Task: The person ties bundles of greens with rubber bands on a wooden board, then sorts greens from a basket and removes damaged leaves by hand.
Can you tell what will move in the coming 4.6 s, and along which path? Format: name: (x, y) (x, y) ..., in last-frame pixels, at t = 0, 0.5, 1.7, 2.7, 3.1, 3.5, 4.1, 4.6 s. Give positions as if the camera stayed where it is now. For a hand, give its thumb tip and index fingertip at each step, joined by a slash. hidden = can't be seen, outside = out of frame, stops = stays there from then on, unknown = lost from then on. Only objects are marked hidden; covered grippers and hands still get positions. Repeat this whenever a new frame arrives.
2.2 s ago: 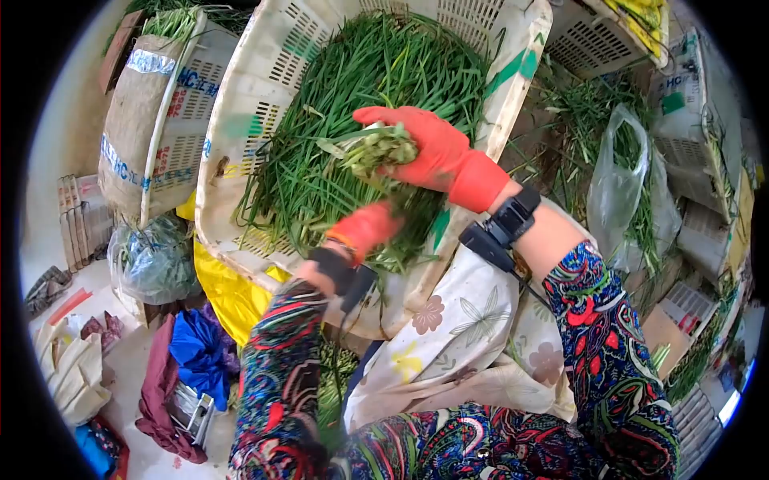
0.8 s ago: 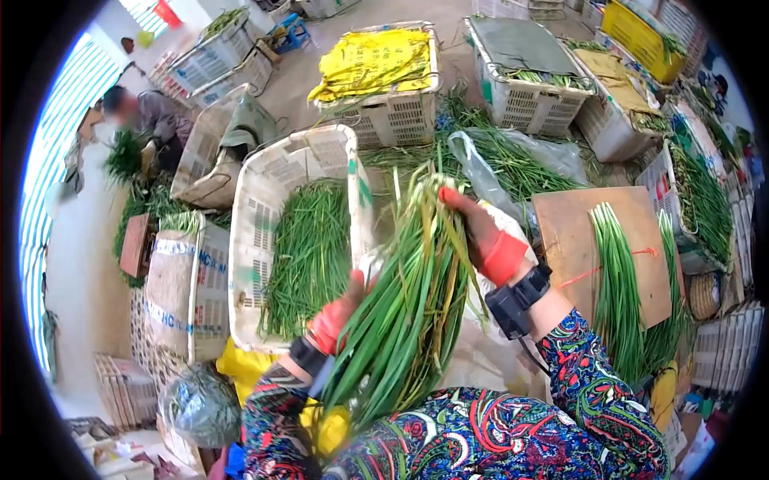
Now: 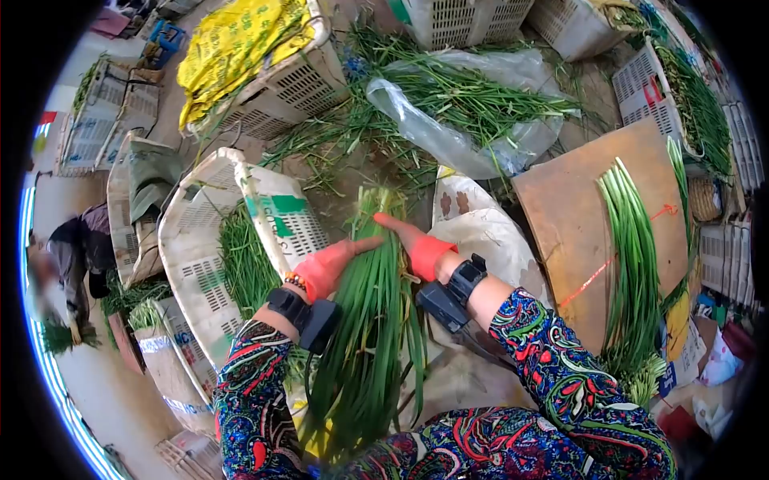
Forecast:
bunch of long green chives: (367, 318) (380, 270) (341, 405) (345, 373) (347, 399) (337, 357) (342, 363) (342, 375)
left hand: (377, 241)/(386, 254) (384, 254)/(397, 232) outside/(332, 467) (358, 456)/(354, 448) (343, 456)/(342, 448) (341, 451)/(344, 447) (353, 457)/(357, 466) (358, 459)/(359, 452)
right hand: (380, 217)/(368, 237) (384, 210)/(375, 227) (395, 251)/(368, 259) (379, 374)/(376, 355) (417, 370)/(418, 352) (497, 122)/(464, 100) (411, 276)/(407, 227) (374, 401)/(390, 400)

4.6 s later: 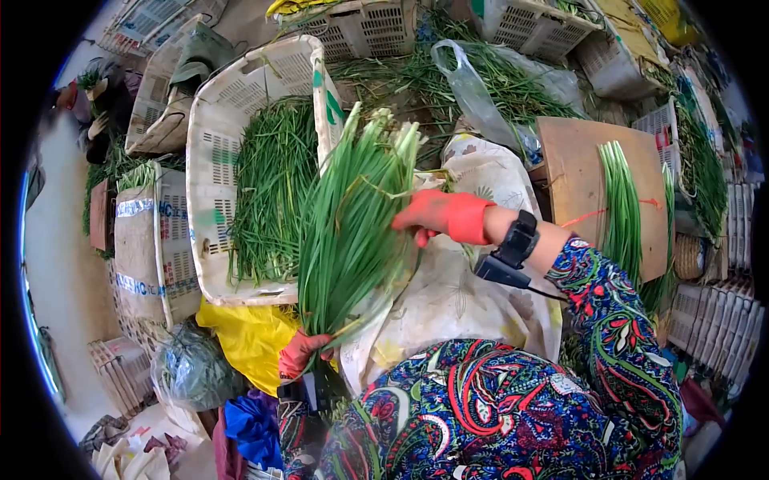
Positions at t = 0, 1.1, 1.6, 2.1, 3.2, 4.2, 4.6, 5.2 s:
left hand: (329, 339)/(331, 335) (324, 340)/(325, 342) (328, 336)/(326, 325) (333, 331)/(327, 317) (334, 335)/(330, 329) (327, 333)/(322, 326) (325, 331)/(319, 325) (330, 327)/(326, 325)
right hand: (398, 223)/(408, 237) (399, 201)/(405, 185) (431, 115)/(432, 106) (482, 59)/(473, 57) (402, 177)/(410, 149) (474, 54)/(469, 25) (379, 137)/(369, 132) (488, 63)/(487, 47)

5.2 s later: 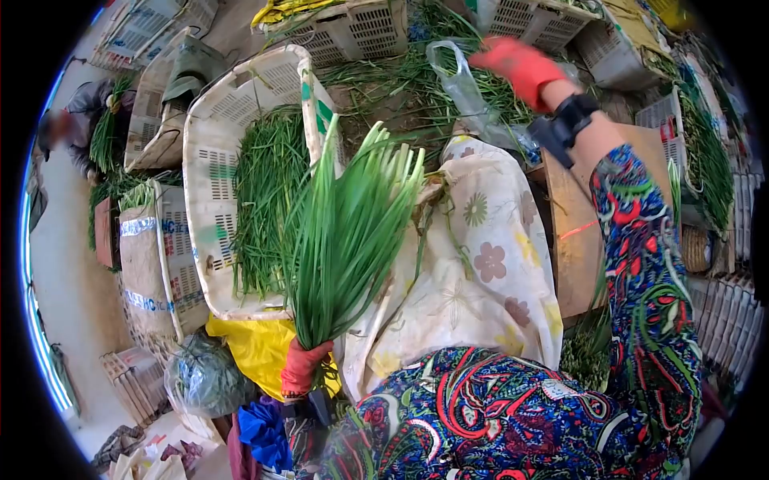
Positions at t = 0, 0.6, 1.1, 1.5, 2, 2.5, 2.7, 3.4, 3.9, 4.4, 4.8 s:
bunch of long green chives: (346, 234) (346, 240) (347, 236) (345, 235) (348, 239) (352, 252) (357, 247) (360, 264) (367, 250) stops
left hand: (330, 344)/(327, 340) (332, 348)/(328, 344) (333, 349)/(332, 348) (333, 348)/(331, 343) (330, 350)/(325, 343) (322, 346)/(318, 334) (314, 345)/(308, 330) (298, 346)/(282, 320) (315, 349)/(309, 340) (324, 345)/(318, 337) (322, 341)/(311, 323)
right hand: (477, 68)/(476, 49) (435, 84)/(427, 95) (424, 191)/(426, 179) (396, 273)/(396, 288) (404, 109)/(399, 116) (375, 172)/(374, 167) (412, 108)/(408, 106) (370, 216)/(368, 212) (382, 97)/(373, 107) (495, 73)/(500, 59) (422, 188)/(396, 200)

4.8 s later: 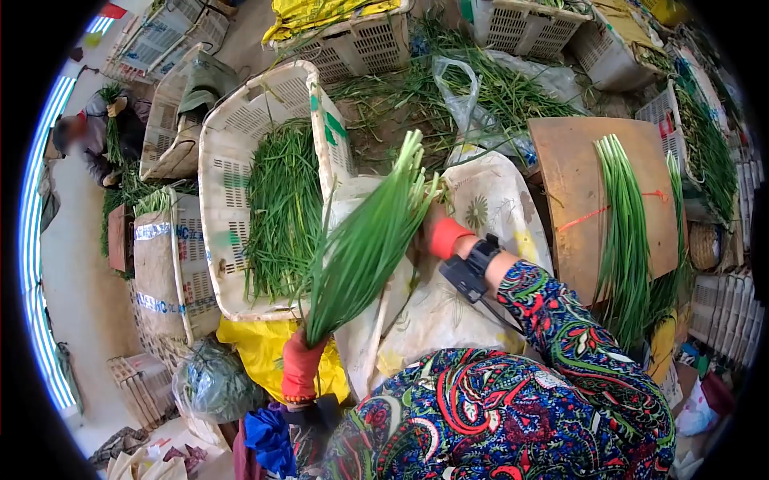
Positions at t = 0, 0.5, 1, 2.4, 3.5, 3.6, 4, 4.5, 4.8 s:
bunch of long green chives: (367, 246) (424, 235) (410, 236) (405, 282) (383, 281) (375, 280) (367, 277) (365, 281) (371, 275)
left hand: (326, 337)/(316, 320) (347, 362)/(346, 318) (376, 283)/(401, 274) (388, 349)/(394, 306) (342, 329)/(368, 316) (339, 327)/(366, 319) (325, 321)/(368, 321) (331, 333)/(368, 326) (349, 342)/(366, 320)
right hand: (422, 189)/(398, 200) (433, 145)/(389, 158) (423, 124)/(383, 128) (368, 148)/(353, 149) (438, 78)/(429, 81) (484, 36)/(478, 37) (403, 210)/(401, 196) (401, 202)/(409, 194) (430, 132)/(424, 127)

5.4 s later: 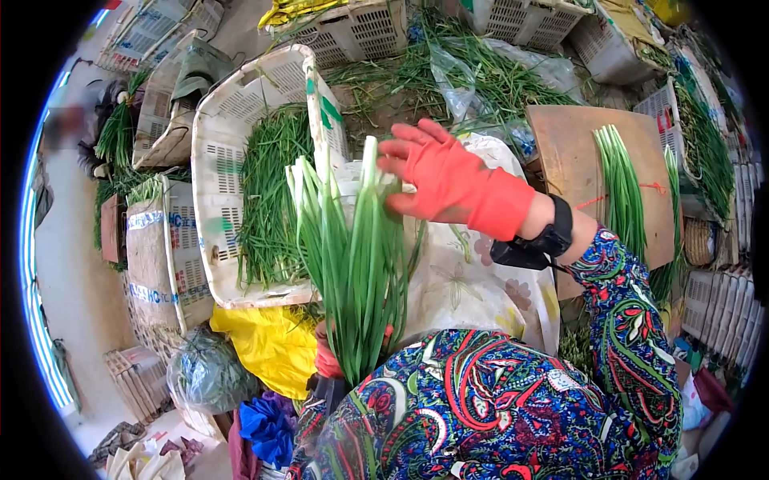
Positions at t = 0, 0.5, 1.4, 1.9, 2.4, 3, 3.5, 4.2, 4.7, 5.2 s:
bunch of long green chives: (354, 264) (352, 262) (377, 228) (412, 24) outside (342, 202) (336, 193) (299, 151) (321, 144) (368, 149)
left hand: (322, 316)/(374, 302) (323, 324)/(368, 311) (366, 302)/(355, 246) (324, 115)/(269, 5) (311, 209)/(344, 176) (337, 273)/(361, 273) (358, 277)/(369, 264) (323, 237)/(320, 224) (339, 240)/(333, 219) (287, 258)/(284, 206)
right hand: (393, 194)/(380, 169) (488, 106)/(474, 134) (364, 83)/(336, 77) outside (280, 1)/outside (352, 341)/(327, 333) (346, 228)/(332, 208) (413, 141)/(419, 132) (329, 231)/(340, 233) (358, 217)/(355, 213)

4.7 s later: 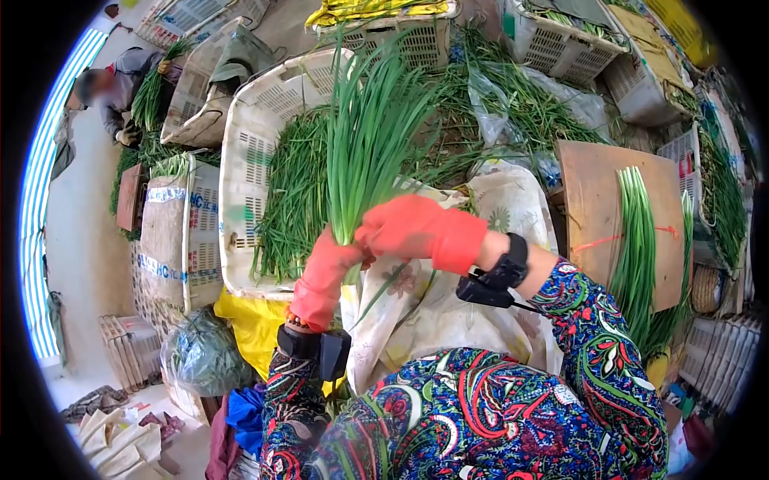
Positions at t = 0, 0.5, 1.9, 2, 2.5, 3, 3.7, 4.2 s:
bunch of long green chives: (367, 150) (409, 162) (376, 212) (376, 214) (362, 234) (371, 251) (358, 252) (357, 251)
left hand: (370, 245)/(367, 224) (315, 255)/(321, 204) (285, 288)/(285, 252) (282, 287)/(283, 250) (263, 311)/(262, 281) (262, 315)/(260, 289) (262, 314)/(261, 289) (265, 309)/(265, 285)
right hand: (365, 235)/(374, 238) (389, 226)/(386, 222) (497, 148)/(497, 137) (472, 156)/(466, 136) (400, 264)/(384, 241) (445, 168)/(439, 169) (399, 167)/(388, 169) (374, 153)/(368, 171)

